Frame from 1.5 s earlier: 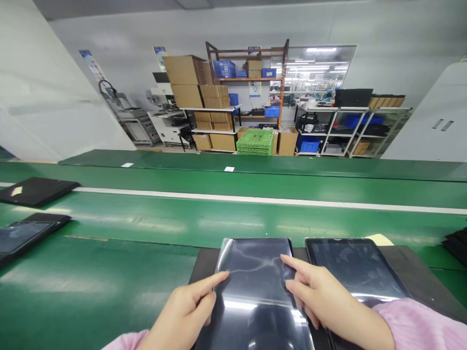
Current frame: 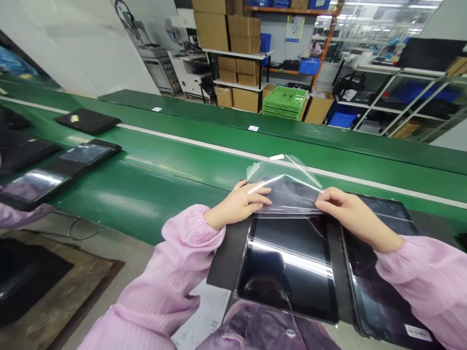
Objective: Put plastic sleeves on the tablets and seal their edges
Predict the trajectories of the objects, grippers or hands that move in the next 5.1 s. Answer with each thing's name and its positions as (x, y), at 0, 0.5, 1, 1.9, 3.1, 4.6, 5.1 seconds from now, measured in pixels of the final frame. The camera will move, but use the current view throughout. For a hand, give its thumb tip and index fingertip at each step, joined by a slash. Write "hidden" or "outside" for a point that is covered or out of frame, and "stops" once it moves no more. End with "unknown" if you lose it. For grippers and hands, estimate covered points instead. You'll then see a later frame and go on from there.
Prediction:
black tablet: (288, 258) (288, 258) (288, 258) (288, 258) (288, 258) (254, 263) (286, 297)
black tablet: (379, 272) (379, 272) (379, 272) (379, 272) (376, 269) (308, 238) (291, 237)
clear plastic sleeve: (285, 190) (281, 233) (281, 204) (281, 204) (281, 204) (254, 258) (283, 285)
clear plastic sleeve: (379, 272) (379, 272) (379, 272) (359, 243) (372, 268) (307, 237) (291, 237)
left hand: (260, 204)/(269, 205) (265, 277)/(294, 277) (362, 259)/(366, 255) unknown
right hand: (314, 202)/(317, 207) (351, 338)/(326, 324) (400, 201)/(389, 194) outside/(452, 307) outside/(443, 308) (335, 227)/(332, 221) (317, 214)/(313, 210)

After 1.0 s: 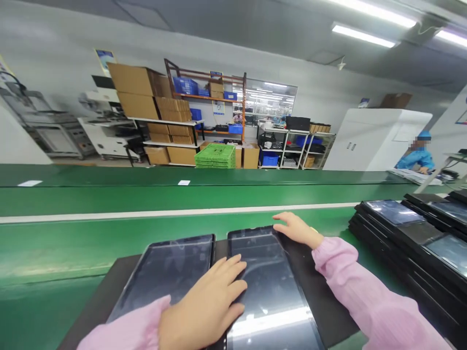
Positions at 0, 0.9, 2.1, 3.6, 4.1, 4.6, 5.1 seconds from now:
black tablet: (171, 279) (171, 279) (171, 279) outside outside (236, 187) (224, 290)
black tablet: (269, 290) (269, 290) (265, 303) (188, 305) (155, 319) (202, 248) (209, 349)
clear plastic sleeve: (171, 279) (171, 279) (171, 279) outside outside hidden hidden
clear plastic sleeve: (269, 290) (246, 279) (265, 303) (191, 304) (155, 319) hidden hidden
right hand: (276, 224)/(273, 220) (320, 306)/(291, 315) (311, 292)/(301, 317) (197, 282)/(206, 273) (172, 277)/(180, 270) (217, 278)/(226, 246) outside/(223, 301)

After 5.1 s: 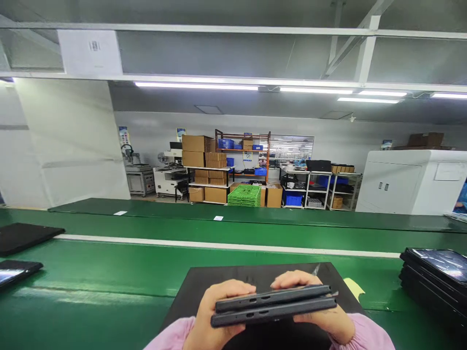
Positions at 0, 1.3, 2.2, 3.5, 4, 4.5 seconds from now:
black tablet: (272, 297) (248, 260) (272, 268) (275, 274) (279, 285) (289, 324)
black tablet: (274, 312) (252, 289) (266, 269) (266, 275) (271, 286) (278, 324)
right hand: (296, 324)/(281, 279) (293, 318)/(280, 274) (264, 237)/(262, 234) (265, 237)/(263, 235) (266, 241)/(263, 235) (268, 244)/(263, 235)

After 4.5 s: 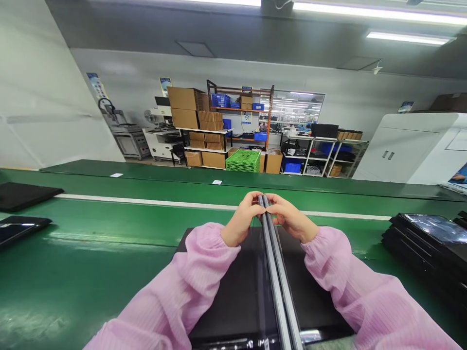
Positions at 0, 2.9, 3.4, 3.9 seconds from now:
black tablet: (285, 282) (321, 210) (317, 214) (274, 206)
black tablet: (274, 282) (300, 222) (297, 224) (265, 204)
left hand: (265, 210)/(264, 197) (300, 210)/(276, 171) (292, 214)/(271, 171) (266, 177)/(262, 157)

